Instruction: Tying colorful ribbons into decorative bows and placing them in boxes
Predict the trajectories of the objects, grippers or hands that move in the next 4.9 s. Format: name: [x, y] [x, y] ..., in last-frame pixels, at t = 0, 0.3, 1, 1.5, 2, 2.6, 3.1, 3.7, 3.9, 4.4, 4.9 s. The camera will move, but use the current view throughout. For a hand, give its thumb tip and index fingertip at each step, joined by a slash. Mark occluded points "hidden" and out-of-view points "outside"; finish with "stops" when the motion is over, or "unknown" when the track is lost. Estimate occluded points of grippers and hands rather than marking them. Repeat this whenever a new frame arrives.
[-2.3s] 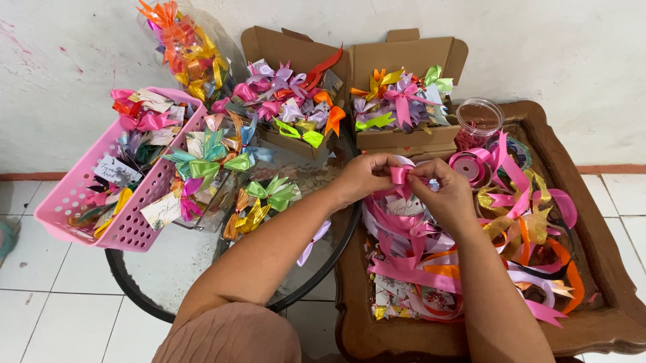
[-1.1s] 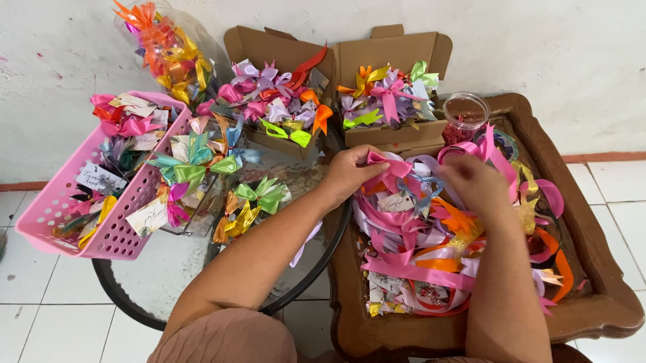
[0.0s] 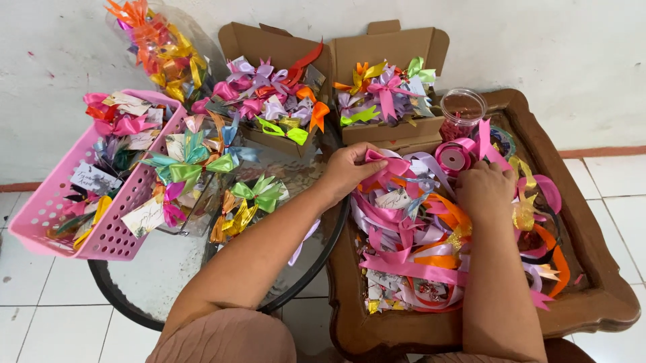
pink satin ribbon bow: [388, 164] [388, 166] [394, 183] [391, 181] [397, 183] [392, 179] [394, 179] [396, 179] [395, 178] [392, 173] [388, 173]
thin twist tie: hidden hidden hidden hidden hidden hidden hidden [407, 162] [407, 160] [401, 161] [394, 160]
left hand: [387, 167]/[386, 159] [387, 169]/[387, 162] [398, 187]/[396, 179] [395, 181]/[397, 174] [381, 187]/[389, 184] [386, 182]/[390, 177] [393, 179]/[391, 173] [391, 179]/[389, 174] [392, 177]/[390, 172] [388, 175]/[387, 167] [395, 172]/[392, 165]
right hand: [460, 186]/[461, 185] [454, 168]/[461, 168] [400, 178]/[401, 174] [397, 177]/[399, 176] [397, 166]/[398, 164] [393, 170]/[394, 169] [403, 162]/[402, 162] [419, 152]/[418, 152] [420, 153]/[418, 153] [413, 156]/[413, 154] [400, 161]/[402, 155]

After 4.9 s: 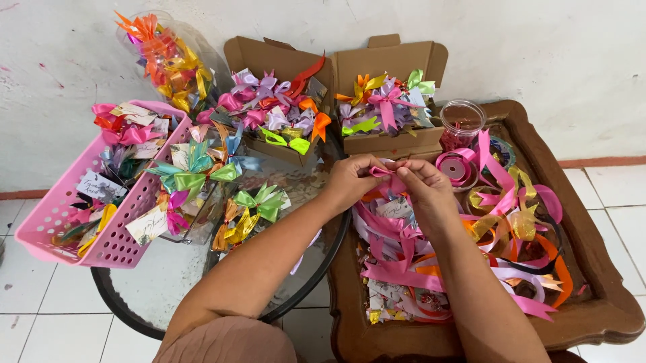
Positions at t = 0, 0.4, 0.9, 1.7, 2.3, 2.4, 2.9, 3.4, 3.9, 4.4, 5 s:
pink satin ribbon bow: [389, 179] [385, 168] [382, 174] [383, 178] [384, 168] [384, 167] [384, 166] [386, 169] [394, 178] [398, 184] [391, 186]
left hand: [396, 179]/[393, 172] [380, 168]/[379, 161] [380, 175]/[384, 168] [377, 173]/[386, 168] [375, 168]/[379, 160] [375, 166]/[378, 158] [378, 162]/[379, 154] [383, 164]/[381, 156] [389, 173]/[389, 165] [392, 184]/[390, 179] [393, 192]/[391, 183]
right hand: [400, 168]/[402, 161] [415, 165]/[416, 159] [391, 175]/[393, 168] [392, 174]/[392, 170] [372, 181]/[369, 184] [373, 177]/[373, 182] [377, 177]/[379, 183] [378, 176]/[381, 178] [382, 185]/[389, 182] [393, 184]/[396, 180] [397, 184]/[397, 183]

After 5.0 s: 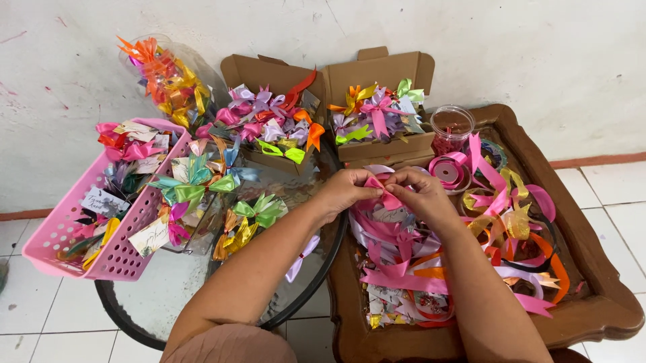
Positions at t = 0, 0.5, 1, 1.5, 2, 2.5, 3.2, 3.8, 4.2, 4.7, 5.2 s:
pink satin ribbon bow: [384, 192] [384, 190] [382, 186] [371, 179] [372, 185] [374, 186] [382, 173] [375, 175] [375, 175] [376, 180] [372, 185]
left hand: [385, 197]/[383, 189] [381, 191]/[378, 186] [381, 190]/[380, 184] [378, 185]/[381, 177] [380, 184]/[381, 179] [382, 189]/[381, 187] [382, 178]/[381, 170] [374, 168]/[369, 164] [372, 168]/[369, 165] [376, 175]/[373, 170] [380, 188]/[379, 183]
right hand: [389, 190]/[390, 188] [388, 188]/[388, 186] [384, 182]/[384, 179] [379, 182]/[380, 171] [384, 178]/[381, 172] [385, 180]/[384, 179] [384, 175]/[386, 177] [363, 186]/[369, 196] [361, 190]/[368, 202] [371, 184]/[376, 177] [381, 182]/[381, 177]

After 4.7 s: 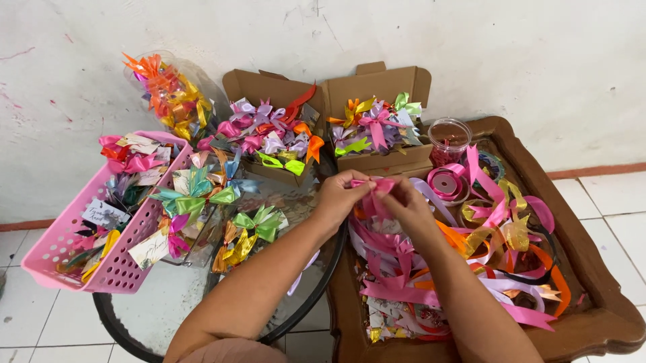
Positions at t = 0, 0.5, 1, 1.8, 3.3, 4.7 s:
left hand: [377, 186]/[373, 182] [380, 199]/[379, 194] [381, 196]/[378, 193] [377, 196]/[379, 191] [372, 187]/[373, 184] [383, 204]/[382, 195]

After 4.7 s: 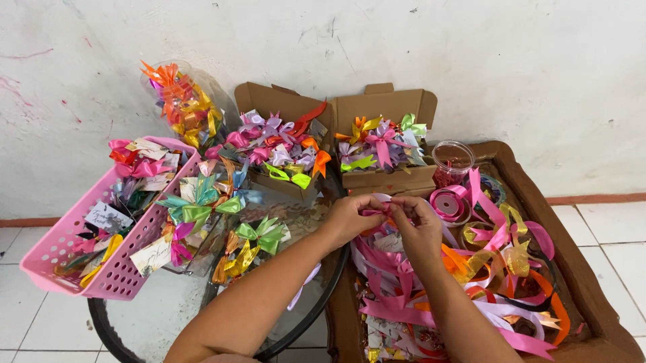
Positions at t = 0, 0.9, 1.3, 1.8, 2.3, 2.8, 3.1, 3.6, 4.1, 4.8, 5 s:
pink satin ribbon bow: [376, 212] [381, 209] [379, 210] [382, 204] [380, 201] [382, 199] [384, 199] [405, 194] [324, 209] [261, 215] [261, 215]
left hand: [386, 221]/[385, 212] [381, 215]/[382, 209] [384, 215]/[385, 210] [387, 214]/[386, 206] [377, 198]/[375, 196] [376, 198]/[374, 195] [390, 206]/[388, 193] [390, 217]/[387, 203] [386, 220]/[387, 206] [374, 196]/[381, 191] [373, 197]/[380, 192]
right hand: [387, 206]/[388, 199] [383, 210]/[387, 203] [385, 211]/[387, 205] [389, 208]/[393, 195] [390, 203]/[397, 189] [380, 207]/[390, 189] [397, 202]/[401, 194] [418, 198]/[425, 190] [327, 215]/[328, 201] [394, 215]/[395, 206] [398, 212]/[400, 208]

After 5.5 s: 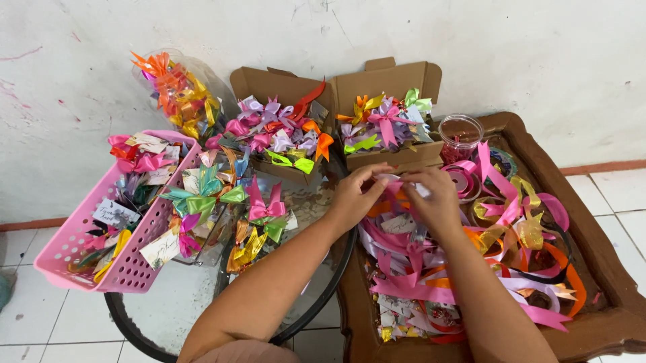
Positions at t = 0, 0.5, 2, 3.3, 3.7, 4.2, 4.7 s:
pink satin ribbon strip: [395, 191] [402, 188] [384, 156] [394, 147] [389, 154] [384, 165] [384, 183]
left hand: [386, 180]/[393, 169] [399, 192]/[401, 192] [369, 161]/[374, 164] [376, 169]/[378, 169] [379, 175]/[380, 170] [375, 172]/[377, 169] [374, 183]/[375, 186]
right hand: [404, 184]/[402, 180] [413, 187]/[414, 180] [407, 184]/[413, 176] [421, 176]/[419, 160] [406, 186]/[398, 165] [405, 186]/[403, 183] [427, 168]/[393, 176]

